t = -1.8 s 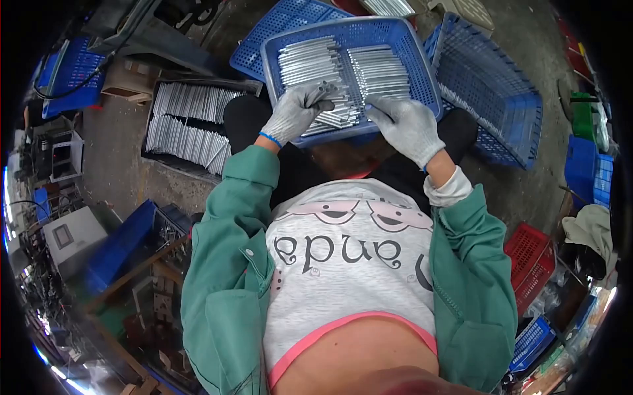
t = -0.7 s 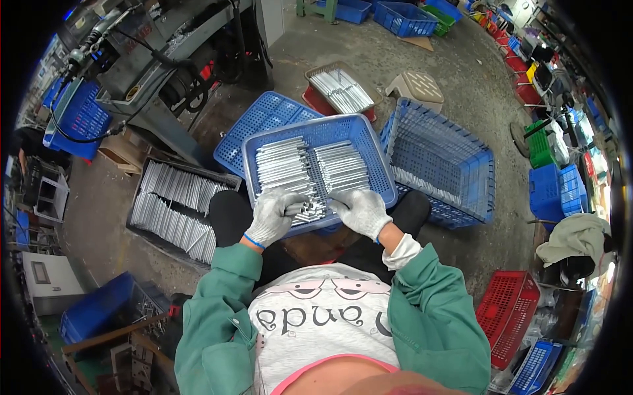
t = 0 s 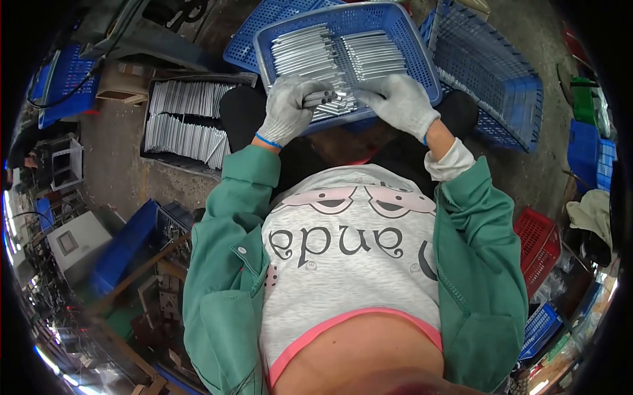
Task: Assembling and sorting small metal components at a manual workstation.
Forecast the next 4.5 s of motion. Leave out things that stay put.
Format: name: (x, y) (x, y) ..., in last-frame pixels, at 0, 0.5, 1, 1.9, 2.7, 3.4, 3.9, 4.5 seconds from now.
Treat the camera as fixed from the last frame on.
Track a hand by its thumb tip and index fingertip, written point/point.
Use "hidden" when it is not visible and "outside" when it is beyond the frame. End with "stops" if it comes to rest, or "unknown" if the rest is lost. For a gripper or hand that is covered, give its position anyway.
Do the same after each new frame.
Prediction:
blue-handled deburring tool: (356, 92) (365, 66) (375, 109) (354, 92) (380, 75) (397, 81) (358, 84) (356, 85)
small bunch of metal tubes: (318, 97) (306, 73) (302, 100) (310, 84) (316, 59) (320, 72) (305, 83) (310, 91)
left hand: (313, 100)/(328, 89) (303, 76)/(310, 63) (301, 83)/(307, 74) (314, 93)/(319, 87) (305, 72)/(318, 59) (330, 79)/(331, 74) (312, 91)/(315, 84) (317, 100)/(314, 102)
right hand: (363, 95)/(363, 96) (362, 67)/(373, 61) (366, 104)/(385, 109) (358, 94)/(361, 83) (379, 81)/(380, 76) (395, 87)/(393, 81) (362, 92)/(360, 81) (363, 89)/(363, 79)

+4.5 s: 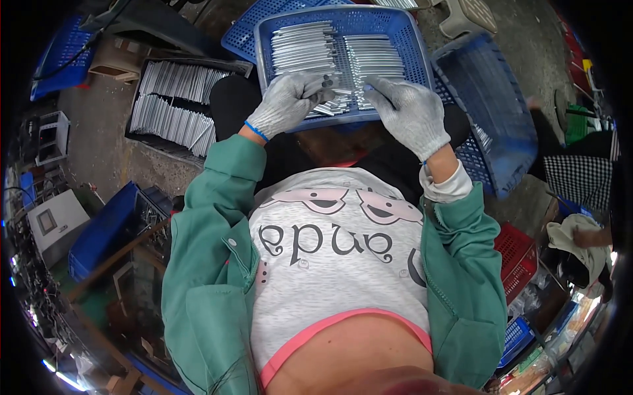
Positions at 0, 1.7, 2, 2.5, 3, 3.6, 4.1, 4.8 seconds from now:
blue-handled deburring tool: (368, 88) hidden hidden (372, 130) (355, 107) (352, 110) (354, 117) (352, 110)
small bunch of metal tubes: (318, 87) (359, 142) (324, 139) (320, 101) (311, 98) (320, 109) (323, 117) (319, 107)
left hand: (324, 98)/(321, 99) (396, 120)/(389, 117) (336, 129)/(334, 121) (318, 105)/(327, 94) (308, 105)/(318, 93) (313, 113)/(327, 105) (324, 118)/(334, 110) (322, 107)/(329, 100)
right hand: (374, 94)/(375, 83) (515, 273)/(512, 275) (454, 217)/(453, 220) (373, 134)/(377, 126) (356, 114)/(360, 104) (355, 117)/(358, 110) (355, 125)/(359, 120) (352, 115)/(356, 109)

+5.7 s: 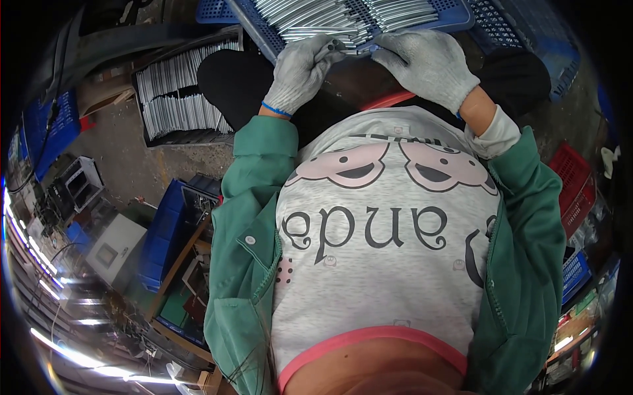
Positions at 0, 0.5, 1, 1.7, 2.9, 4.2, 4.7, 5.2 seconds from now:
left hand: (335, 55)/(335, 50) (334, 55)/(338, 44) (334, 56)/(341, 46) (328, 45)/(330, 35) (344, 59)/(345, 51) (333, 57)/(333, 48) (342, 64)/(340, 55) (338, 62)/(342, 52)
right hand: (383, 51)/(386, 42) (378, 57)/(382, 54) (382, 52)/(383, 47) (387, 47)/(391, 40) (379, 58)/(384, 56) (378, 48)/(383, 40) (373, 56)/(375, 46) (377, 59)/(381, 56)

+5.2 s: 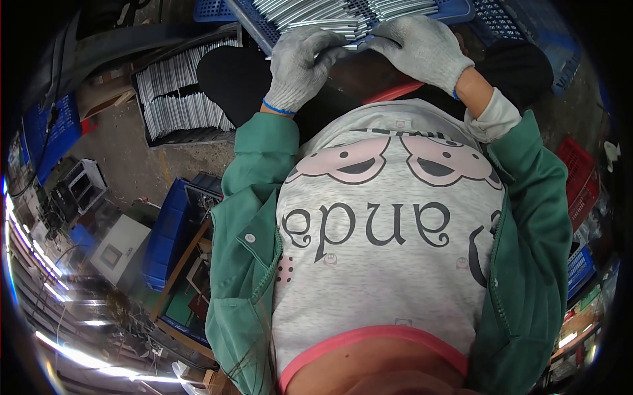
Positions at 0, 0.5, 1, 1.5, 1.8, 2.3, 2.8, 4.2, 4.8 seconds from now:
blue-handled deburring tool: (366, 43) (364, 42) (406, 29) (451, 52) (526, 51) hidden hidden hidden hidden
small bunch of metal tubes: (328, 50) (328, 43) (320, 19) (346, 6) hidden hidden hidden hidden hidden
large blue mesh-lined crate: (528, 33) (528, 33) (528, 33) (528, 33) (528, 33) (528, 33) hidden outside outside
left hand: (335, 52)/(338, 40) (335, 46)/(335, 37) (336, 21)/(330, 14) (369, 14)/outside (446, 5)/outside unknown
right hand: (375, 47)/(379, 44) (371, 39)/(374, 35) (409, 30)/(411, 29) (455, 55)/(453, 57) (528, 61)/(524, 56) unknown

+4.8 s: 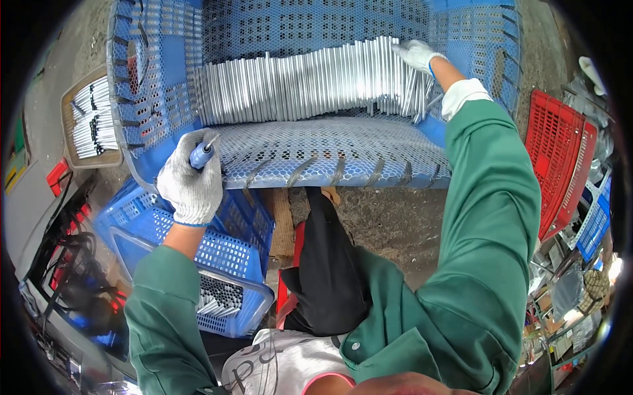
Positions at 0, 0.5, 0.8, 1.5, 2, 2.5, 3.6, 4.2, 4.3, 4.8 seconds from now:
blue-handled deburring tool: (202, 154) (202, 158) (208, 163) (202, 168) (193, 173) (190, 170) (164, 190) (156, 237) (152, 247) outside
large blue mesh-lined crate: (315, 81) (314, 84) (314, 96) (307, 103) (298, 95) (289, 94) (258, 91) (270, 100) (267, 95) (280, 238)
left hand: (213, 143)/(211, 136) (212, 150)/(207, 140) (214, 154)/(211, 145) (210, 160)/(204, 156) (196, 166)/(190, 160) (192, 168)/(188, 160) (164, 191)/(155, 185) (154, 246)/(143, 239) (157, 261)/(147, 249) outside
right hand: (397, 31)/(401, 29) (380, 45)/(386, 45) (402, 58)/(410, 57) (428, 134)/(431, 131) (411, 100)/(415, 102) (331, 49)/(335, 42) (203, 68)/(225, 56) (154, 216)/(170, 180) (207, 297)/(209, 258) (258, 386)/(251, 378)

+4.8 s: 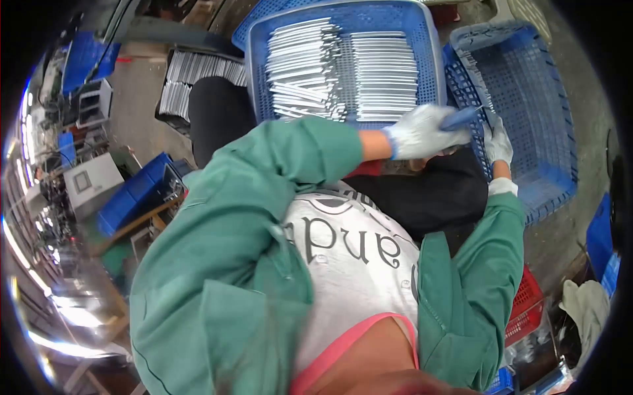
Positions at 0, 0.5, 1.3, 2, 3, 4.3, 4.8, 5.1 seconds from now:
blue-handled deburring tool: (459, 118) (311, 157) (378, 167) (371, 153) hidden (186, 159) (216, 162) (222, 165)
large blue mesh-lined crate: (512, 118) (495, 124) stops
handful of metal tubes: hidden (240, 140) (253, 127) (293, 142) hidden hidden hidden hidden
bundle of silver metal tubes: hidden hidden hidden hidden (173, 152) (193, 187) (192, 157) (209, 147)
left hand: (468, 137)/(459, 136) (308, 174)/(309, 162) (287, 122)/(287, 99) (312, 145)/(313, 128) (168, 146)/(180, 141) (190, 186)/(204, 178) (198, 169)/(202, 160) (214, 158)/(214, 152)
right hand: (485, 126)/(493, 119) (293, 141)/(309, 135) (372, 149)/(381, 146) (359, 145)/(378, 140) (211, 100)/(209, 83) (180, 165)/(182, 152) (212, 168)/(220, 152) (220, 169)/(225, 157)

